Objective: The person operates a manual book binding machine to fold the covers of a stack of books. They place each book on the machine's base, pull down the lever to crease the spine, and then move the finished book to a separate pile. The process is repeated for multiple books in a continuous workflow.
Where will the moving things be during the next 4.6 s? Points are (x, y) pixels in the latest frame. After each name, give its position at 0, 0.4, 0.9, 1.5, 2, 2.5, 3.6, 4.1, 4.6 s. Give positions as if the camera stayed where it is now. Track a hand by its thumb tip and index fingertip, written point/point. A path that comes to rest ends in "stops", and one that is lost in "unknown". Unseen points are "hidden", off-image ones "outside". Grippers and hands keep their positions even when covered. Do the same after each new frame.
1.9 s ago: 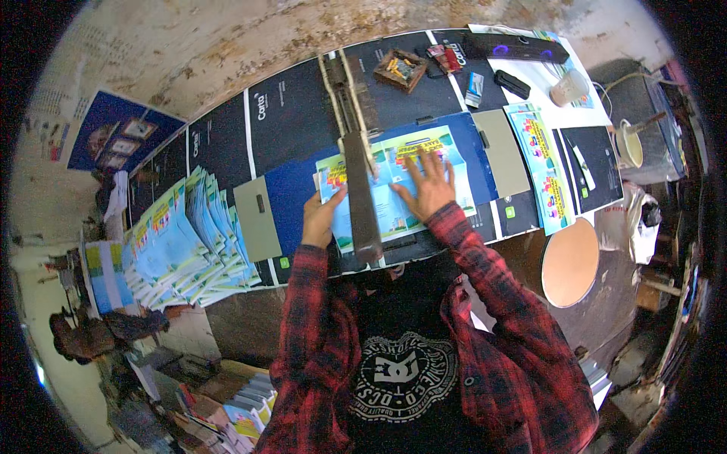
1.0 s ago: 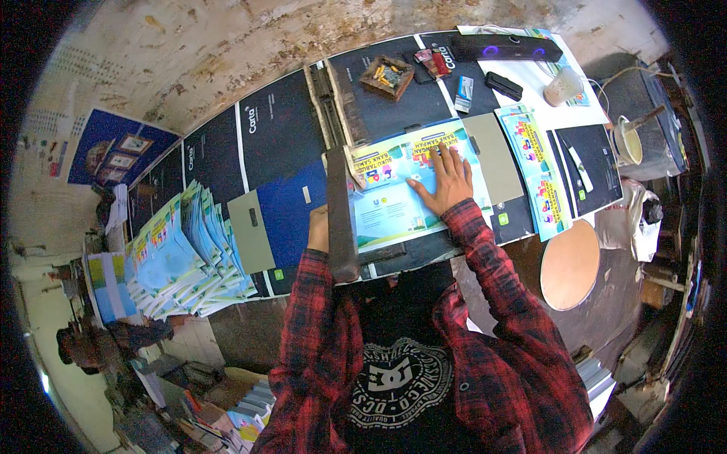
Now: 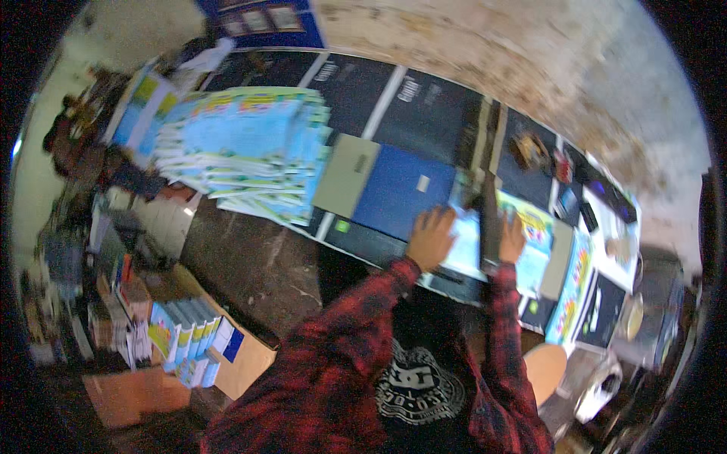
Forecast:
light blue printed booklet: (498, 241) (517, 243) (509, 239) (517, 233) (496, 224) (478, 219) (480, 224) (450, 211) (446, 207)
binding machine lever handle: (490, 221) (500, 215) (459, 235) (497, 217) (497, 217) (497, 217) (497, 216) (490, 216) (490, 216)
left hand: (453, 236)/(456, 215) (473, 230)/(469, 208) (475, 230)/(469, 207) (476, 225)/(475, 203) (461, 225)/(460, 206) (446, 225)/(444, 201) (451, 228)/(448, 203) (398, 180)/(399, 184) (395, 179)/(394, 183)
right hand: (488, 233)/(507, 209) (515, 180)/(538, 151) (459, 230)/(492, 208) (547, 235)/(566, 225) (522, 243)/(543, 229) (503, 245)/(524, 227) (489, 210)/(502, 176) (473, 241)/(502, 219) (468, 228)/(497, 214)

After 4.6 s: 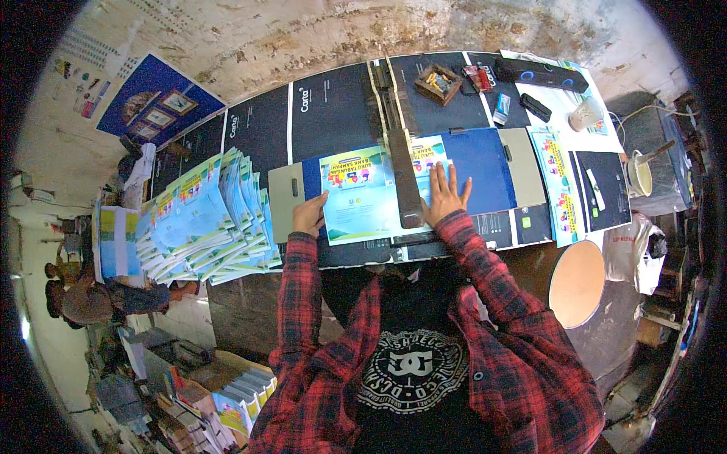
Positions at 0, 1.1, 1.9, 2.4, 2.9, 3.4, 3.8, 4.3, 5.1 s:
light blue printed booklet: (384, 190) (377, 196) (366, 194) (346, 203) (354, 198) (244, 191) (190, 204) (187, 200) (183, 212)
binding machine lever handle: (404, 182) (414, 167) (431, 163) (431, 163) (401, 166) (405, 178) stops
white paper sheet: (140, 173) (140, 173) (140, 173) (140, 173) (140, 173) (140, 173) (140, 173) (140, 173) (114, 171)
left hand: (326, 193)/(330, 197) (398, 211)/(376, 189) (377, 209)/(356, 191) (368, 211)/(346, 194) (319, 197)/(301, 198) (179, 193)/(181, 191) (159, 175)/(146, 178) (218, 163)/(200, 168) (84, 197)/(81, 198)
right hand: (416, 196)/(436, 167) (385, 229)/(388, 185) (456, 168)/(454, 166) (377, 149)/(394, 97) (372, 213)/(386, 158) (563, 208)/(560, 192) (562, 240)/(565, 231) (559, 258)/(558, 253) (565, 260)/(568, 251)

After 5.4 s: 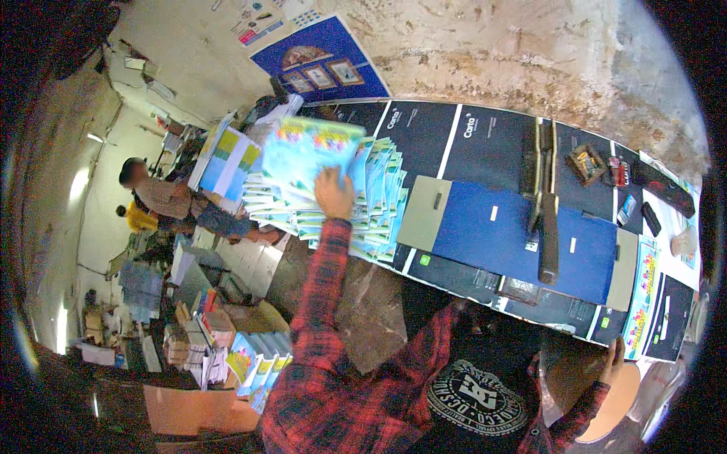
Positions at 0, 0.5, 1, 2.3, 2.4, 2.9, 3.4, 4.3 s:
light blue printed booklet: (309, 159) (319, 174) (311, 168) stops
light blue printed booklet: (643, 295) (643, 302) (642, 289) (557, 276) (554, 268) (546, 251) (559, 257) (568, 258)
left hand: (347, 177)/(338, 167) (352, 174)/(332, 161) (277, 278)/(265, 269) (508, 264)/(514, 266) (506, 252)/(510, 252) (491, 234)/(491, 237) (500, 227)/(501, 232) (515, 273)/(514, 237)
right hand: (614, 346)/(619, 338) (622, 350)/(633, 347) (627, 303)/(658, 305) (551, 246)/(559, 225) (557, 237)/(569, 214) (547, 245)/(570, 232) (563, 248)/(589, 234) (573, 252)/(597, 235)

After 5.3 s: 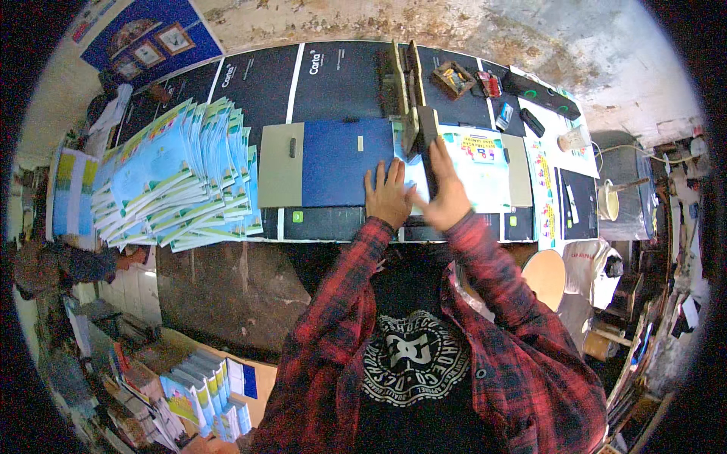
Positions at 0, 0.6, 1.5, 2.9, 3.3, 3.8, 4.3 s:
light blue printed booklet: (454, 170) (430, 167) (423, 167) (378, 169) (386, 170) (388, 167) (385, 164)
binding machine lever handle: (431, 148) (443, 150) (426, 147) (441, 153) (441, 153) (429, 138) (447, 138)
left hand: (412, 186)/(401, 161) (392, 184)/(386, 163) (384, 184)/(378, 163) (374, 180)/(359, 149) (396, 186)/(376, 159) (399, 183)/(379, 158) (390, 184)/(370, 160)
right hand: (407, 187)/(433, 141) (458, 170)/(484, 154) (395, 198)/(418, 149) (409, 181)/(431, 152) (429, 99)/(447, 70) (399, 185)/(426, 133) (451, 151)/(461, 145)

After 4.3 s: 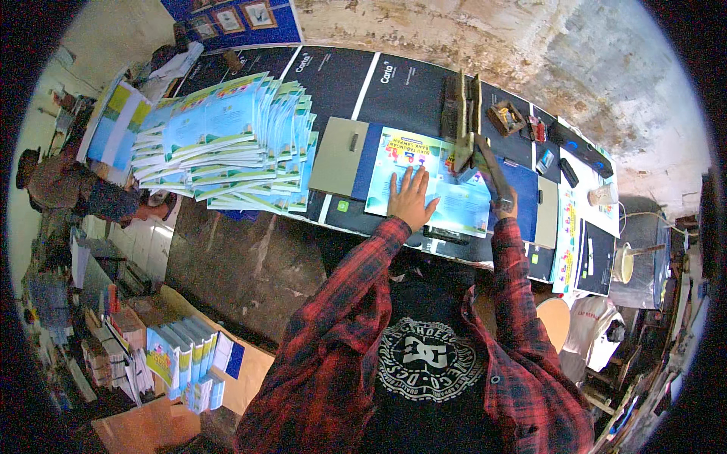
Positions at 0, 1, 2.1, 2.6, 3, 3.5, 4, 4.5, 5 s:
light blue printed booklet: (432, 184) (411, 180) (218, 116) (212, 112) stops
light blue printed booklet: (567, 238) (567, 238) (567, 238) (569, 238) (569, 242) (502, 258) (482, 205) (480, 201) (487, 202)
binding machine lever handle: (494, 174) (479, 166) (494, 176) stops
left hand: (436, 199)/(424, 173) (415, 197)/(404, 168) (191, 154)/(193, 130) (164, 222)/(148, 204) (379, 311)/(397, 276) (460, 247)/(454, 250) (410, 181)/(416, 181) (412, 172)/(415, 175) (422, 173)/(422, 181)
right hand: (496, 186)/(505, 184) (431, 206)/(464, 170) (565, 279)/(574, 276) (552, 245)/(583, 247) (567, 240)/(581, 250) (502, 246)/(511, 236) (486, 199)/(504, 187) (492, 196)/(512, 185) (497, 196)/(518, 187)

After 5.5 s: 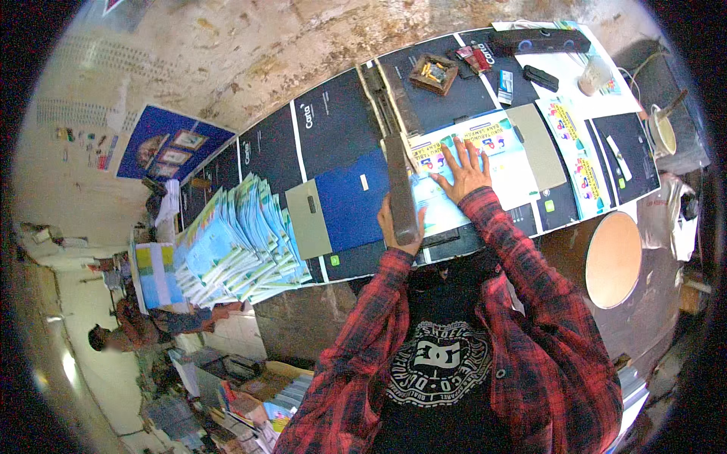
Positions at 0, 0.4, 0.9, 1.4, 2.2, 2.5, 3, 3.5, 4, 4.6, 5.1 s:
light blue printed booklet: (468, 173) (468, 171) (470, 172) (465, 170) (451, 169) (443, 176) (436, 178) (436, 180) (401, 190) (399, 189) (399, 195)
binding machine lever handle: (400, 191) (400, 191) (409, 171) (419, 175) (419, 175) (419, 175) (402, 166) (406, 185) (406, 185) (406, 185) (398, 175)
left hand: (421, 208)/(405, 193) (432, 202)/(415, 183) (433, 204)/(416, 183) (433, 202)/(417, 180) (415, 205)/(403, 186) (413, 207)/(393, 190) (416, 208)/(393, 191) (407, 203)/(384, 192) (344, 203)/(349, 207) (373, 206)/(352, 195) (418, 212)/(393, 192)
right hand: (435, 177)/(446, 145) (465, 126)/(488, 93) (410, 214)/(424, 171) (490, 146)/(516, 125) (483, 167)/(500, 136) (474, 171)/(493, 139) (393, 224)/(392, 170) (416, 155)/(404, 125) (428, 209)/(436, 166) (427, 201)/(437, 163) (362, 203)/(375, 139)

